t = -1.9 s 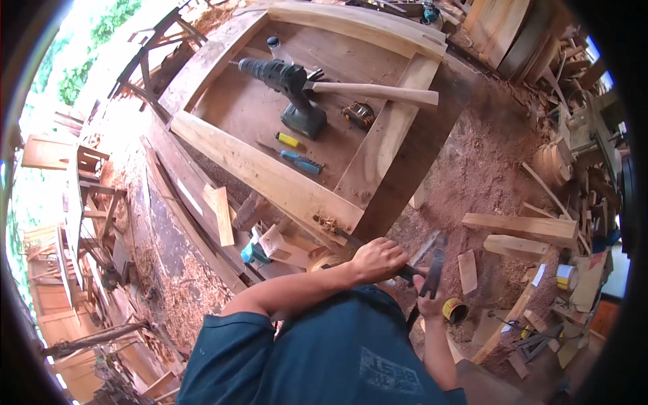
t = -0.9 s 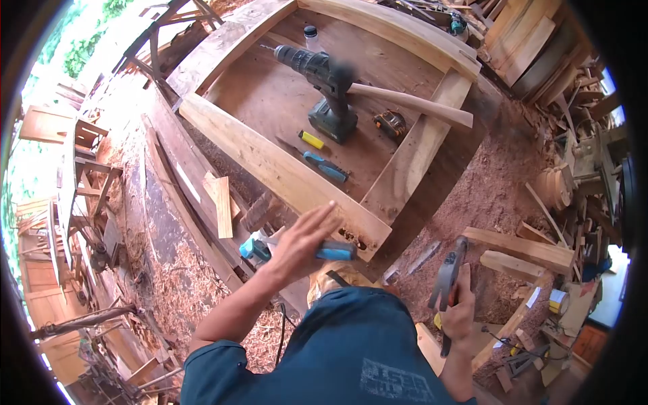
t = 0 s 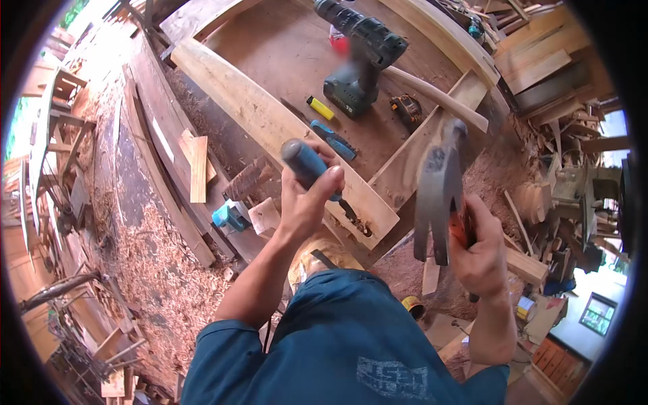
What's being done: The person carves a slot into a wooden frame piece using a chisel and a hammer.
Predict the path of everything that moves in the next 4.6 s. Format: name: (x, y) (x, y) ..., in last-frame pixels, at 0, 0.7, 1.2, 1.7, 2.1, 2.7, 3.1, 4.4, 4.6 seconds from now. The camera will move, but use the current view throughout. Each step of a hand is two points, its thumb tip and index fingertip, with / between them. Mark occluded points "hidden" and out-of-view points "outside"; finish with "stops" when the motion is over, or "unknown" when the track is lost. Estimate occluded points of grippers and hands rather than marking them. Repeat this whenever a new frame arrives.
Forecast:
chisel with blue and black handle: (308, 166) (322, 189) (321, 185) (320, 181) (320, 185) (296, 173) (299, 154) (302, 165) (332, 203)
claw hammer with orange and black handle: (450, 208) (400, 173) (373, 158) (300, 141) (261, 127) (333, 113) (363, 175) (263, 134) (258, 130)
left hand: (336, 165)/(327, 156) (370, 191)/(356, 177) (355, 173)/(349, 176) (347, 161)/(325, 142) (301, 142)/(258, 130) (322, 157)/(311, 155) (329, 153)/(321, 152) (318, 145)/(280, 126) (311, 141)/(261, 126)
right hand: (439, 231)/(446, 208) (407, 202)/(420, 182) (419, 160)/(411, 144) (309, 161)/(315, 142) (267, 137)/(280, 130) (334, 146)/(352, 129) (400, 178)/(399, 165) (277, 146)/(282, 132) (273, 145)/(277, 131)

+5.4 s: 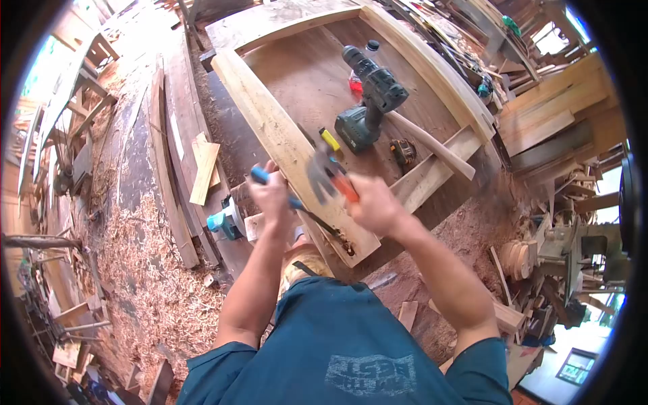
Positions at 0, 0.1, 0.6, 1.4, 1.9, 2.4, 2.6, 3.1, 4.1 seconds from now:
chisel with blue and black handle: (292, 201) (263, 196) (321, 227) (406, 337) (407, 322) (406, 315) (403, 314) (380, 271) (387, 265)
claw hammer with orange and black handle: (342, 185) (351, 222) (357, 294) (415, 349) (421, 361) (419, 361) (416, 353) (421, 315) (430, 299)
left hand: (273, 169)/(257, 164) (243, 171)/(230, 170) (323, 234)/(337, 212) (401, 334)/(411, 327) (402, 325)/(411, 312) (407, 317)/(412, 310) (400, 322)/(405, 305) (406, 312)/(406, 306) (403, 279)/(394, 270)
right hand: (349, 199)/(349, 192) (358, 235)/(353, 224) (365, 298)/(356, 281) (406, 344)/(413, 342) (404, 350)/(411, 356) (402, 342)/(407, 351) (400, 340)/(409, 345) (412, 322)/(419, 322) (425, 314)/(440, 309)

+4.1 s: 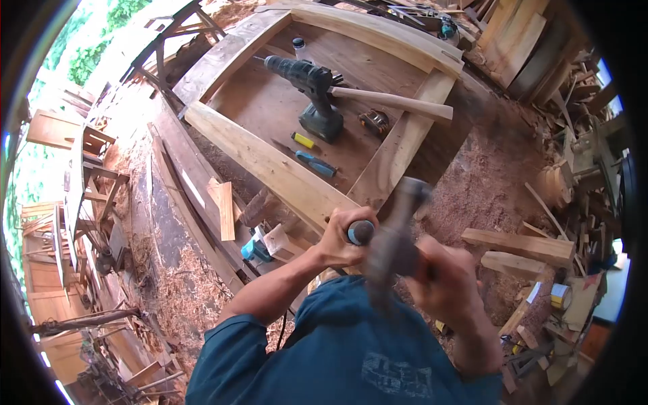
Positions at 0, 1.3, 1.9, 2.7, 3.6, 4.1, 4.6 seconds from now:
chisel with blue and black handle: (359, 233) (409, 279) (412, 277) (421, 282) (411, 275) (359, 245) (410, 278)
claw hammer with orange and black handle: (402, 255) (441, 297) (449, 302) (444, 289) (436, 290) (418, 275) (452, 301)
left hand: (380, 242)/(370, 236) (405, 278)/(403, 269) (412, 278)/(411, 267) (419, 281)/(419, 275) (417, 268)/(407, 267) (401, 270)/(402, 265) (409, 281)/(409, 269)
right hand: (403, 273)/(416, 263) (425, 297)/(430, 306) (430, 298)/(436, 291) (429, 287)/(433, 285) (422, 291)/(427, 286) (407, 277)/(411, 276) (419, 306)/(437, 305)

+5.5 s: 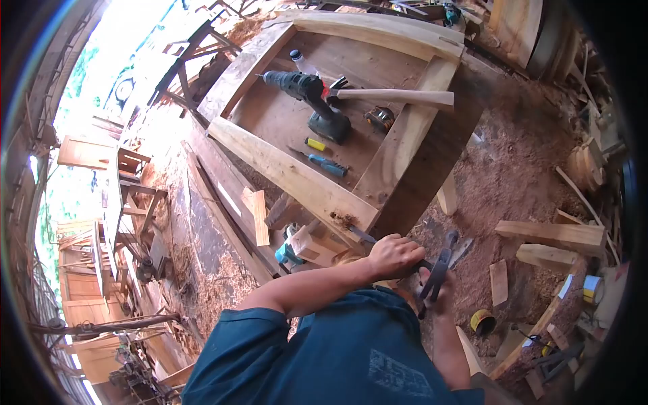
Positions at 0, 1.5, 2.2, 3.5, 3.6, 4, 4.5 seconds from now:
chisel with blue and black handle: (367, 238) (365, 237) (420, 246) (400, 263) stops
claw hammer with orange and black handle: (435, 278) (430, 273) (465, 272) (426, 275) (424, 277) (421, 300) (421, 274)
left hand: (416, 262)/(417, 256) (414, 270)/(411, 260) (329, 228)/(340, 219) (401, 270)/(402, 251) (401, 272)/(401, 258) (403, 271)/(397, 257) (407, 259)/(397, 255)
right hand: (420, 272)/(422, 272) (415, 278)/(426, 266) (443, 269)/(455, 259) (411, 281)/(422, 281) (408, 283)/(420, 283) (415, 298)/(425, 303) (406, 283)/(419, 265)

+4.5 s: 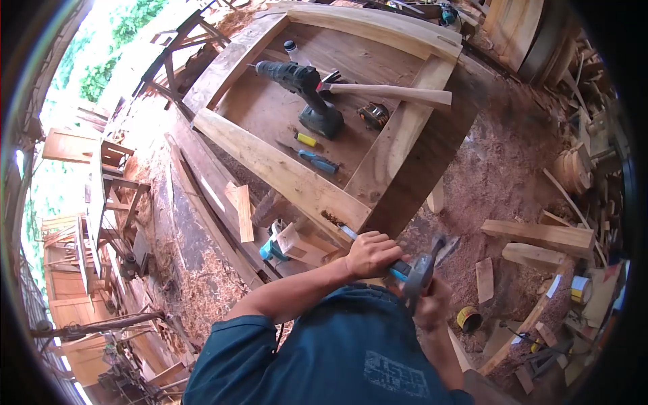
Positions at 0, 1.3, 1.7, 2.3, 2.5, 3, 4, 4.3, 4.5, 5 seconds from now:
chisel with blue and black handle: (399, 269) (399, 231) (399, 175) (395, 165) (393, 169) (390, 183) (291, 211) (289, 209) (300, 210) (299, 206)
claw hammer with orange and black handle: (419, 277) (473, 238) (453, 181) (443, 161) (440, 166) (434, 191) (359, 169) (314, 182) (299, 186) (298, 203)
left hand: (403, 261)/(393, 257) (392, 230)/(387, 219) (391, 187)/(382, 177) (384, 179)/(378, 172) (383, 183)/(376, 174) (382, 193)/(375, 183) (312, 202)/(306, 211) (310, 200)/(308, 210) (317, 204)/(315, 205) (332, 224)/(330, 207)
right hand: (404, 286)/(418, 268) (441, 241)/(456, 225) (436, 184)/(440, 186) (430, 165)/(433, 162) (433, 173)/(441, 176) (437, 181)/(443, 190) (358, 193)/(359, 173) (320, 203)/(313, 180) (308, 203)/(295, 179) (313, 206)/(297, 188)

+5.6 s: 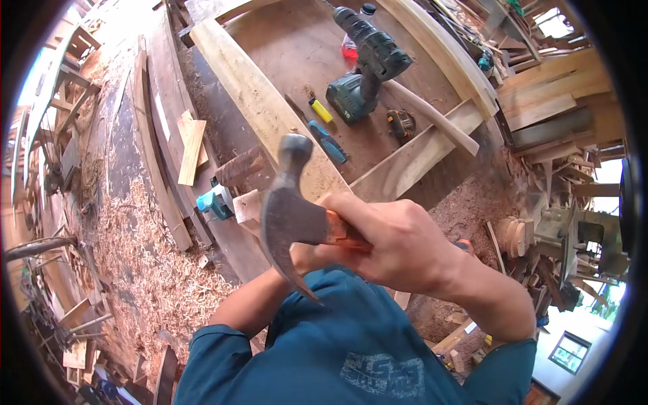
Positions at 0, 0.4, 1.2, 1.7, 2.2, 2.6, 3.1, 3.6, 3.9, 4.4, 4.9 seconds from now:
chisel with blue and black handle: (316, 196) (312, 190) (333, 204) (340, 208) hidden hidden hidden (400, 283) (384, 277) (313, 192) hidden
claw hammer with orange and black handle: (337, 229) (264, 128) (460, 244) (438, 246) (401, 278) (382, 280) (381, 250) (449, 302) (454, 311) (439, 235) (382, 157)
left hand: (360, 240)/(357, 210) (302, 146)/(308, 154) (373, 211)/(358, 207) (378, 214)/(364, 212) (372, 258)/(372, 243) (381, 262)/(375, 258) (382, 250)/(383, 242) (395, 289)/(406, 270) (392, 275)/(382, 268) (353, 188)/(336, 198) (338, 183)/(338, 168)
right hand: (330, 241)/(339, 214) (270, 140)/(277, 129) (434, 258)/(445, 240) (419, 260)/(433, 249) (408, 292)/(425, 276) (367, 298)/(382, 261) (361, 260)/(382, 249) (411, 301)/(429, 286) (417, 316)/(437, 301) (420, 252)/(429, 232) (390, 182)/(402, 162)

